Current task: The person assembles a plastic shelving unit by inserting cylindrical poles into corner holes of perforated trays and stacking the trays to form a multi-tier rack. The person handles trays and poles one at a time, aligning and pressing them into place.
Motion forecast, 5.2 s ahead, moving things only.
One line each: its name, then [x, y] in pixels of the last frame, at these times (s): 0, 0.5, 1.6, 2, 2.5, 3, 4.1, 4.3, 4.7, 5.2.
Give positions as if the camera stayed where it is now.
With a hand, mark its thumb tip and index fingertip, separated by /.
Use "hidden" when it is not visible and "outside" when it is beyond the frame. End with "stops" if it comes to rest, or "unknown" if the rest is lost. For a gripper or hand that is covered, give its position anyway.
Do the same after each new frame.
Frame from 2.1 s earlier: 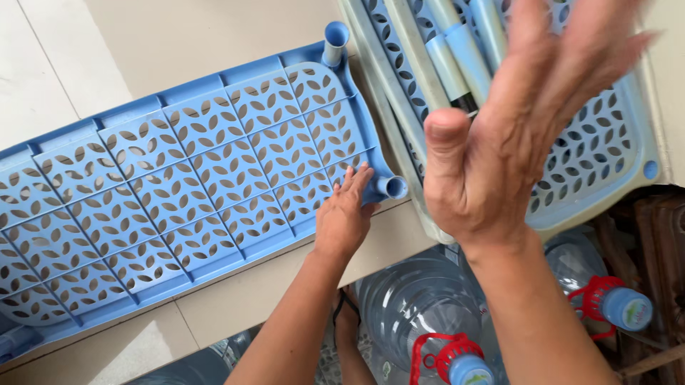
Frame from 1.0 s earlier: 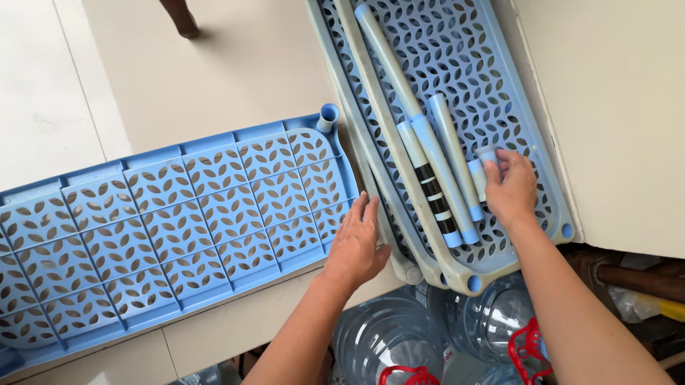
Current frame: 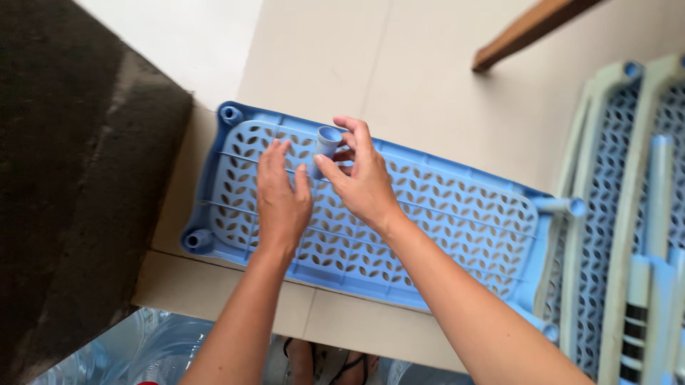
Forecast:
short blue plastic leg: [325, 148] [242, 89] [224, 110] stops
short blue plastic leg: hidden hidden hidden hidden hidden outside [326, 236] [235, 239] [195, 235] hidden
left hand: [302, 168]/[286, 144] [265, 164]/[212, 126] [271, 163]/[208, 126] [276, 161]/[216, 124] [410, 199]/[392, 161] [634, 343]/[634, 319] [297, 251]/[273, 231] [229, 257]/[189, 243] [202, 252]/[167, 235] [200, 252]/[174, 236]
right hand: [319, 160]/[335, 126] [237, 92]/[254, 71] [144, 7]/outside [201, 2]/outside [524, 221]/[528, 213] outside [329, 249]/[341, 226] [236, 250]/[243, 225] [190, 247]/[188, 223] [178, 263]/[161, 238]

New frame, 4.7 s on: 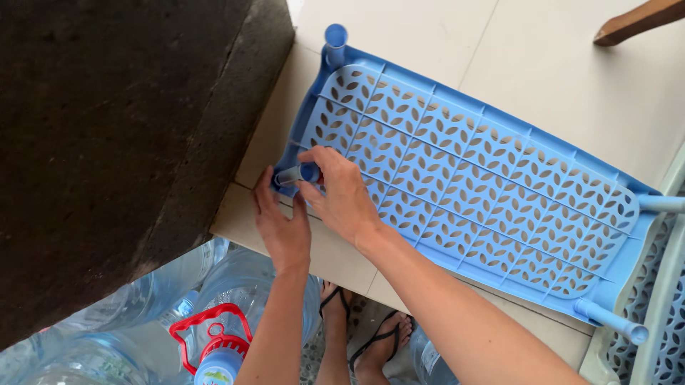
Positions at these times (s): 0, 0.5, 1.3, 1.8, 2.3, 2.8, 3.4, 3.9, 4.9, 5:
blue perforated plastic tray: [460, 184] [460, 184] [460, 184] [460, 184] [522, 157] [613, 159] [488, 229] [524, 235] stops
short blue plastic leg: [336, 45] [336, 45] [336, 45] [336, 45] [331, 0] [289, 141] hidden hidden hidden hidden
short blue plastic leg: [296, 174] hidden hidden [297, 182] [303, 155] hidden hidden hidden hidden hidden
left hand: [300, 194]/[269, 167] [292, 193]/[271, 170] [291, 190]/[268, 167] [347, 220]/[308, 213] [434, 192]/[394, 208] [472, 175]/[472, 139] [399, 244]/[403, 250] [473, 266]/[431, 258] [642, 300]/[623, 253] [621, 271]/[608, 220]
right hand: [302, 184]/[305, 159] [285, 199]/[274, 168] [214, 105]/[275, 34] [455, 106]/[491, 80] [608, 95]/[600, 102] [591, 225]/[607, 194] [459, 306]/[467, 291] [573, 303]/[587, 294] outside outside

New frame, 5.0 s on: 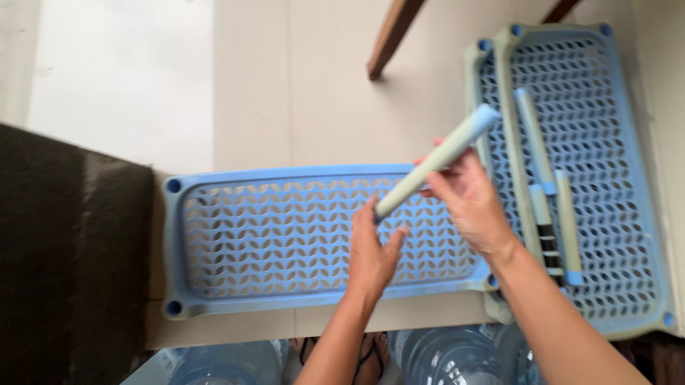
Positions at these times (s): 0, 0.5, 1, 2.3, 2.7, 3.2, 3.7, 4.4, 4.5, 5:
long blue plastic pole: [433, 164] [185, 156] [137, 162] [151, 180] [152, 177] [158, 183] stops
long blue plastic pole: [568, 227] [568, 227] hidden hidden hidden hidden [581, 194] [628, 148] [598, 143] [551, 139]
left hand: [399, 226]/[373, 196] [210, 194]/[178, 177] [176, 211]/[156, 190] [177, 202]/[175, 193] [186, 211]/[177, 193] [217, 206]/[182, 198] [477, 192]/[464, 173] [499, 205]/[491, 173] [493, 204]/[486, 168] [482, 216]/[481, 166]
right hand: [430, 177]/[435, 149] [171, 180]/[162, 158] [138, 183]/[125, 167] [139, 192]/[139, 175] [147, 189]/[147, 179] [196, 202]/[195, 165] [560, 205]/[577, 201] [575, 158]/[589, 151] [555, 153]/[566, 145] [519, 158]/[528, 145]

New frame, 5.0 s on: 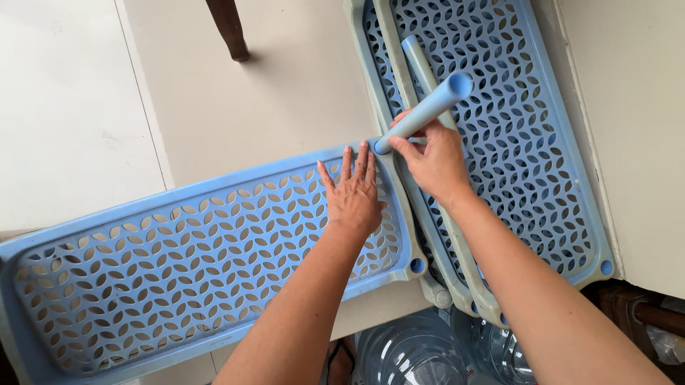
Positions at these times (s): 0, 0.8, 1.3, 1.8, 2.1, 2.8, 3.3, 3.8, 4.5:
long blue plastic pole: [423, 112] [416, 132] [411, 144] [399, 122] stops
long blue plastic pole: [425, 75] [425, 75] [425, 75] [429, 87] [540, 62] [77, 324] outside outside outside
left hand: [381, 207]/[368, 153] [390, 211]/[373, 153] [390, 214]/[375, 160] [375, 191]/[365, 167] [321, 218]/[312, 199] outside outside outside [238, 344]/[226, 334]
right hand: [393, 141]/[400, 125] [385, 135]/[405, 118] [385, 151]/[394, 136] [440, 126]/[452, 106] [475, 122]/[499, 111] outside/[6, 380] outside outside [308, 284]/[319, 264]

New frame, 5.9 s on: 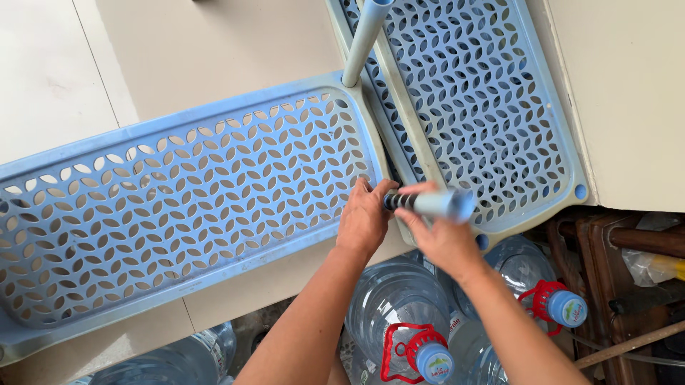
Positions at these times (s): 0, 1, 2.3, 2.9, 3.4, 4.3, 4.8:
blue perforated tray with faded rim: [476, 102] [467, 79] [287, 131] [110, 242] [111, 243] [98, 268] [96, 273]
left hand: [391, 213]/[394, 185] [394, 210]/[392, 180] [75, 315]/[140, 236] outside outside outside/[45, 349] outside/[48, 350]
right hand: [402, 208]/[408, 192] [503, 214]/[502, 222] [680, 226]/[651, 228] [473, 174]/[472, 160] [449, 175]/[453, 161] [456, 202]/[458, 187] [443, 196]/[449, 175]

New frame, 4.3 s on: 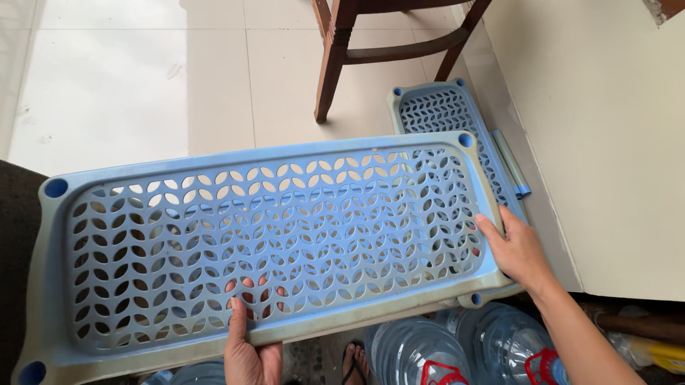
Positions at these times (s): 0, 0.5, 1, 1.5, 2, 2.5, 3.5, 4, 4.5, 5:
blue perforated tray with faded rim: [268, 246] [264, 249] [258, 255] [297, 240] [296, 241] [275, 245] [282, 208] [271, 207] [248, 208] [243, 220]
left hand: [234, 305]/[232, 287] [233, 308]/[234, 288] [423, 342]/[408, 314] [477, 290]/[470, 270] [462, 290]/[462, 272] [436, 340]/[434, 328] [105, 189]/[98, 165] [94, 184]/[91, 166] [66, 213]/[69, 194] [102, 349]/[93, 327]
right hand: [481, 220]/[479, 220] [473, 222]/[472, 218] [502, 290]/[494, 265] [490, 293]/[512, 247] [492, 286]/[505, 253] [459, 248]/[477, 211] [89, 160]/[97, 154] [84, 157]/[91, 153] [68, 175]/[62, 140] [60, 375]/outside

